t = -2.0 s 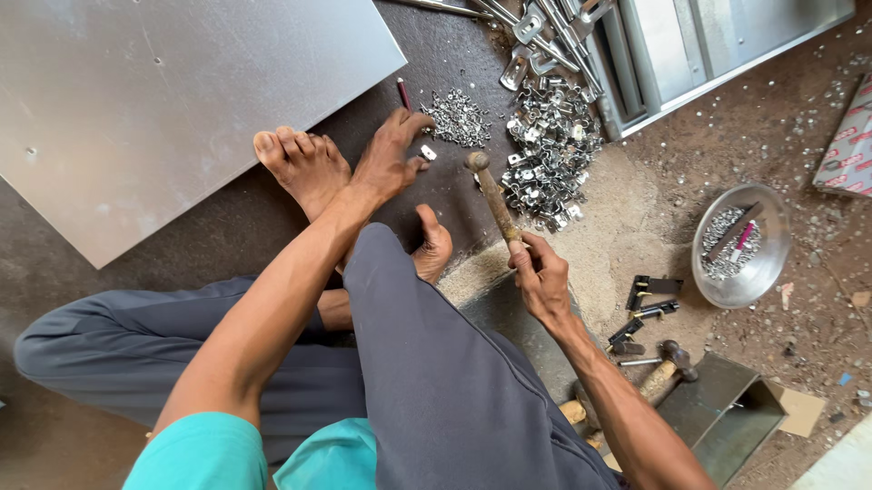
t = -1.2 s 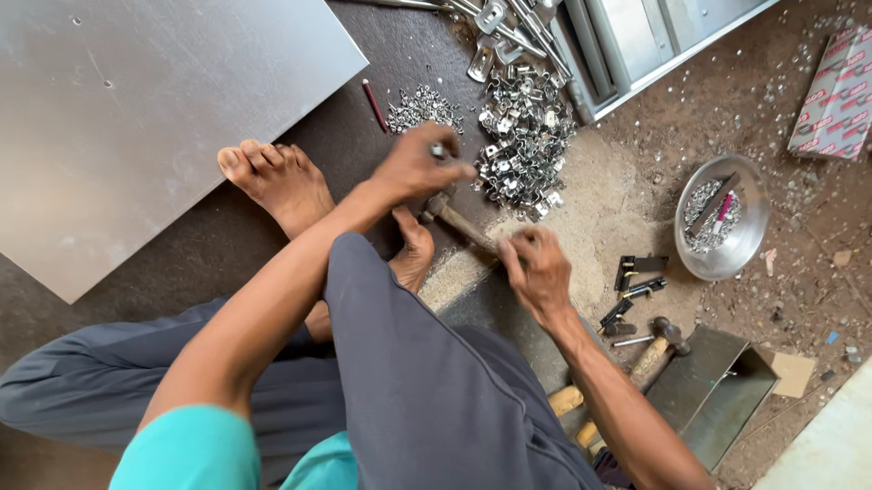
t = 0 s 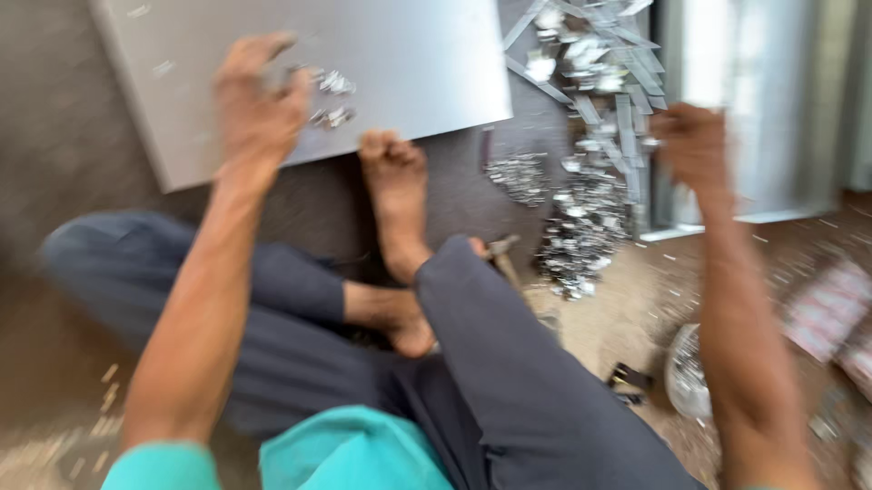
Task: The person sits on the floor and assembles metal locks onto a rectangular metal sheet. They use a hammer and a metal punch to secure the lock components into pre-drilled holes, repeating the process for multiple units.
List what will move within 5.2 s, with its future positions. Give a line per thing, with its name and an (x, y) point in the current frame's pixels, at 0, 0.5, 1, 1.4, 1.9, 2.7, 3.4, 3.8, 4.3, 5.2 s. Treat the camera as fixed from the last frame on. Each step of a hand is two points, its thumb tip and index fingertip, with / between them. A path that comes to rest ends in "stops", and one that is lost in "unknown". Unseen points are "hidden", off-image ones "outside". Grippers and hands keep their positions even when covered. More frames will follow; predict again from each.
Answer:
steel latch rod with hasp: hidden (654, 115) (544, 70) (437, 92) (398, 177) (394, 210) (397, 215) (405, 136) (403, 58) (345, 131)
small steel saddle bracket: (331, 117) (331, 117) (351, 126) (347, 119) (394, 199) (392, 236) (395, 239) (402, 114) (417, 33) (348, 152)
small steel saddle bracket: (334, 83) (334, 83) (334, 83) (334, 83) (345, 70) (354, 126) (354, 129) (387, 102) (369, 59) (326, 111)
small steel lock staple: hidden (270, 68) (270, 68) (270, 68) (270, 68) (270, 68) (270, 68) (270, 68) (270, 68) (343, 125)
left hand: (298, 71)/(289, 38) (305, 113)/(303, 97) (345, 134)/(348, 118) (356, 127)/(342, 112) (344, 78)/(349, 58) (339, 121)/(337, 61) (340, 127)/(330, 64) (316, 80)/(309, 56) (354, 121)/(346, 117) (342, 167)/(332, 152)
right hand: (657, 123)/(652, 123) (671, 93)/(680, 97) (539, 113)/(533, 132) (439, 140)/(427, 133) (431, 167)/(421, 178) (421, 198)/(427, 219) (423, 201)/(442, 225) (439, 152)/(419, 161) (422, 93)/(408, 79) (388, 148)/(370, 113)

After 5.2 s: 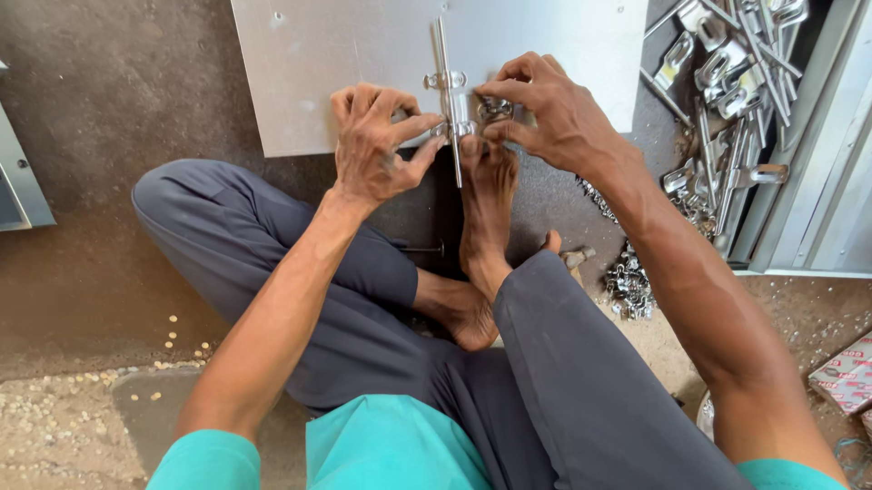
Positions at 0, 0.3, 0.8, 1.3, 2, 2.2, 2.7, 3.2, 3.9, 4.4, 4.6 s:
small steel saddle bracket: (444, 80) (446, 72) (449, 69) (468, 22) (449, 36) (452, 35) (456, 29) (454, 26) (453, 27) (452, 31) (446, 31)
red pencil: hidden hidden hidden hidden hidden (523, 140) (483, 131) (464, 130) (497, 25) (487, 24) (457, 30)
left hand: (439, 142)/(437, 124) (437, 133)/(435, 121) (434, 119)/(431, 105) (470, 15)/(445, 17) (455, 118)/(447, 13) (458, 118)/(448, 20) (462, 110)/(445, 29) (459, 108)/(445, 26) (461, 115)/(450, 11) (460, 118)/(450, 15) (460, 119)/(447, 21)
right hand: (491, 135)/(483, 94) (484, 123)/(480, 91) (492, 121)/(482, 90) (506, 123)/(501, 87) (590, 183)/(600, 165) (519, 150)/(522, 135) (481, 137)/(479, 120) (461, 137)/(458, 123) (494, 28)/(489, 20) (481, 28)/(477, 17) (455, 38)/(449, 24)

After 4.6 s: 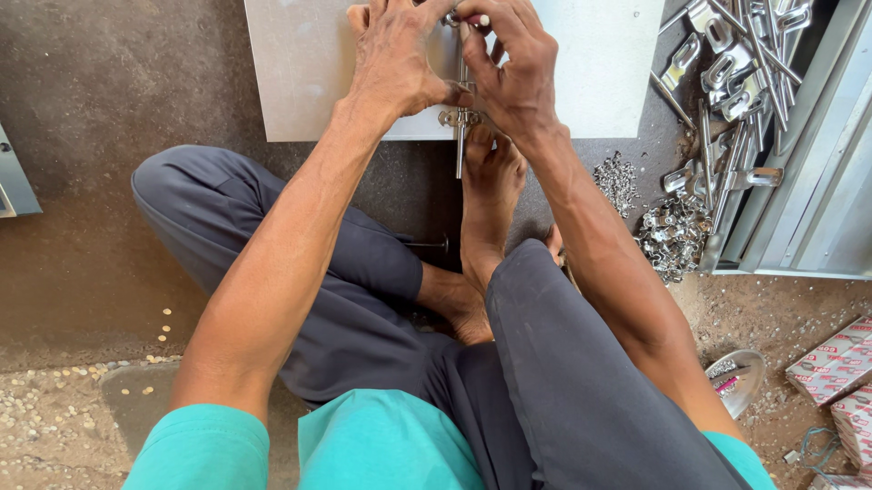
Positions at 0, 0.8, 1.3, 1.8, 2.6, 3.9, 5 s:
rectangular metal sheet panel: (450, 27) (450, 27) (450, 27) (450, 27) (450, 27) (448, 60) (461, 65)
steel latch rod with hasp: (463, 90) (471, 95) (447, 91) (388, 179) stops
small steel saddle bracket: (458, 19) (469, 18) (428, 188) stops
red pencil: (471, 19) (542, 118) (540, 117) (525, 125) (567, 130) (575, 163) (575, 163)
left hand: (468, 111)/(459, 10) (467, 111)/(465, 1) (437, 83)/(428, 65) (498, 119)/(497, 86) (491, 119)/(489, 67) (368, 104)/(377, 112) (375, 83)/(379, 77)
right hand: (469, 27)/(464, 13) (548, 114)/(532, 113) (528, 123)/(526, 112) (516, 128)/(520, 109) (560, 149)/(558, 131) (599, 108)/(592, 117) (615, 66)/(616, 77)

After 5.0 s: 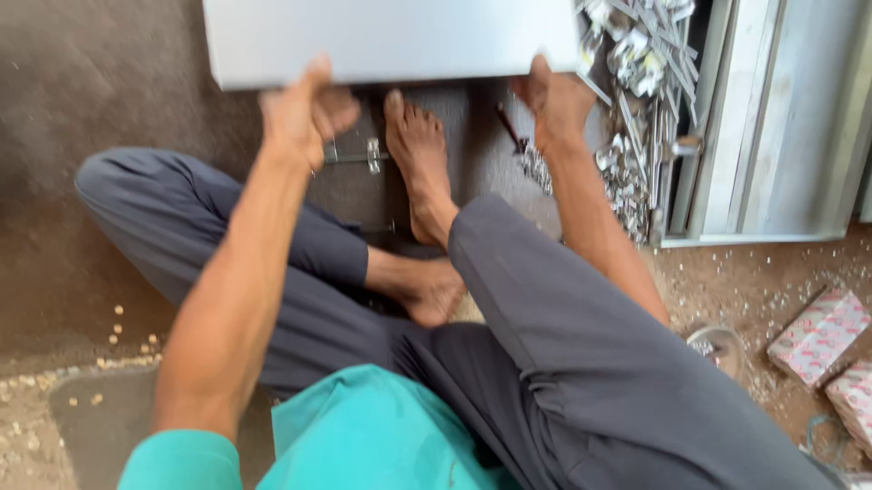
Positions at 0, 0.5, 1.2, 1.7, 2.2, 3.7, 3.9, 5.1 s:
wooden-handled hammer: (534, 235) (534, 235) (546, 248) (508, 129) (540, 106) (651, 77) (547, 79) (597, 82)
rectangular metal sheet panel: (392, 27) (387, 10) outside stops
metal punch: (371, 227) (371, 227) (345, 89) (398, 44) (399, 40) (451, 37) (455, 35) outside
left hand: (322, 61)/(329, 63) (327, 85)/(328, 77) (358, 106)/(351, 91) (403, 63)/(403, 49) (397, 61)/(402, 41) (451, 35)/(458, 30) (454, 24)/(453, 28) (298, 6)/outside
right hand: (544, 41)/(548, 54) (539, 59)/(535, 59) (534, 258)/(544, 249) (531, 206)/(532, 183) (519, 170)/(520, 161) (611, 171)/(598, 167) (546, 150)/(550, 136) (577, 110)/(582, 121)

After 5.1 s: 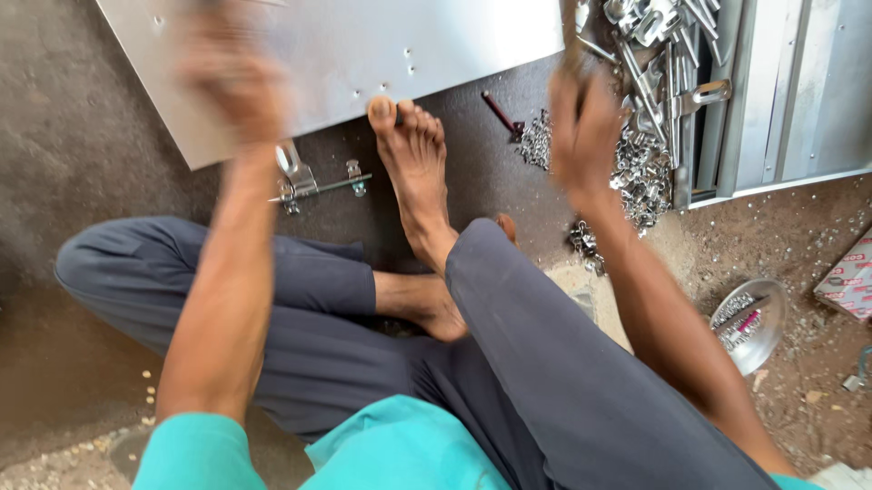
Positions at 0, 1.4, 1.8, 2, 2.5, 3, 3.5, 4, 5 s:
wooden-handled hammer: (571, 48) hidden (343, 23) (318, 16) (309, 34) (477, 179) (450, 175) stops
steel latch rod with hasp: (307, 189) (307, 189) (307, 189) (307, 189) (307, 189) (307, 189) (326, 170) (324, 208) (324, 208)
small steel saddle bracket: (356, 178) (356, 178) (356, 178) (356, 178) (356, 178) (356, 178) (378, 164) (377, 176) hidden
small steel lock staple: hidden hidden hidden hidden hidden hidden (369, 185) (377, 164) (400, 105)
metal punch: (211, 7) (344, 12) (348, 9) outside (370, 3) (337, 108) hidden hidden hidden
left hand: (227, 15)/(237, 3) outside outside outside outside (330, 123)/(338, 125) (338, 171)/(307, 129) (320, 235)/(324, 198) (401, 134)/(405, 114)
right hand: (556, 78)/(564, 86) (539, 108)/(526, 88) (479, 119)/(486, 117) (494, 113)/(497, 114) (497, 116)/(502, 112) (534, 218)/(539, 200) (523, 123)/(524, 88) (593, 103)/(596, 94) (430, 141)/(431, 129)

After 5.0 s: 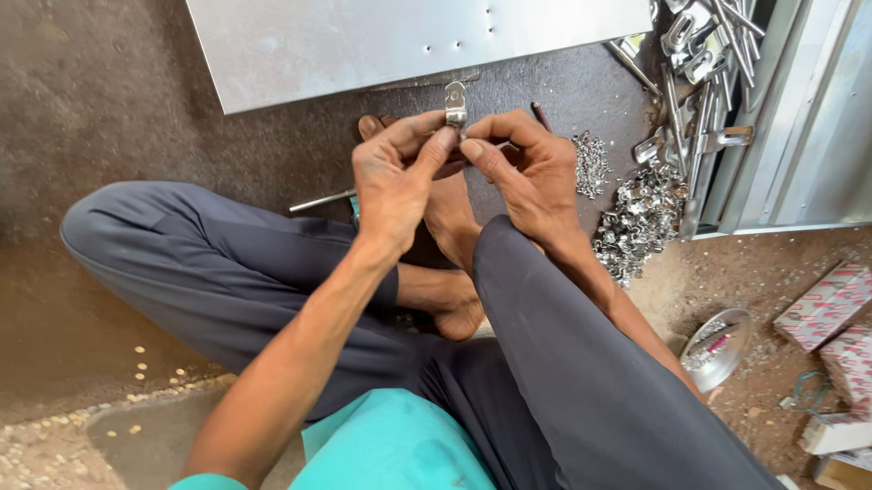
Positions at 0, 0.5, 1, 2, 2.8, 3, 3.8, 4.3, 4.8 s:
wooden-handled hammer: (538, 193) (538, 193) (538, 193) (538, 193) (538, 193) (538, 193) (538, 193) (538, 193) (508, 206)
rectangular metal sheet panel: (402, 27) (402, 27) (402, 27) outside outside outside outside outside outside
small steel lock staple: (455, 106) (448, 129) (462, 138) (428, 19) hidden hidden hidden hidden hidden
dark iron block: (429, 80) (429, 80) (429, 80) hidden hidden hidden (419, 26) (422, 42) (425, 59)
left hand: (447, 135)/(451, 114) (451, 157)/(449, 135) (450, 163)/(453, 141) (425, 114)/(423, 111) (490, 86)/(453, 47) (429, 60)/(430, 82) outside (393, 85)/(391, 88) (383, 63)/(375, 51)
right hand: (473, 145)/(474, 133) (471, 147)/(469, 131) (470, 130)/(470, 118) (452, 48)/outside outside (455, 49)/(439, 53) outside (519, 45)/(514, 58) (456, 192)/(464, 177)

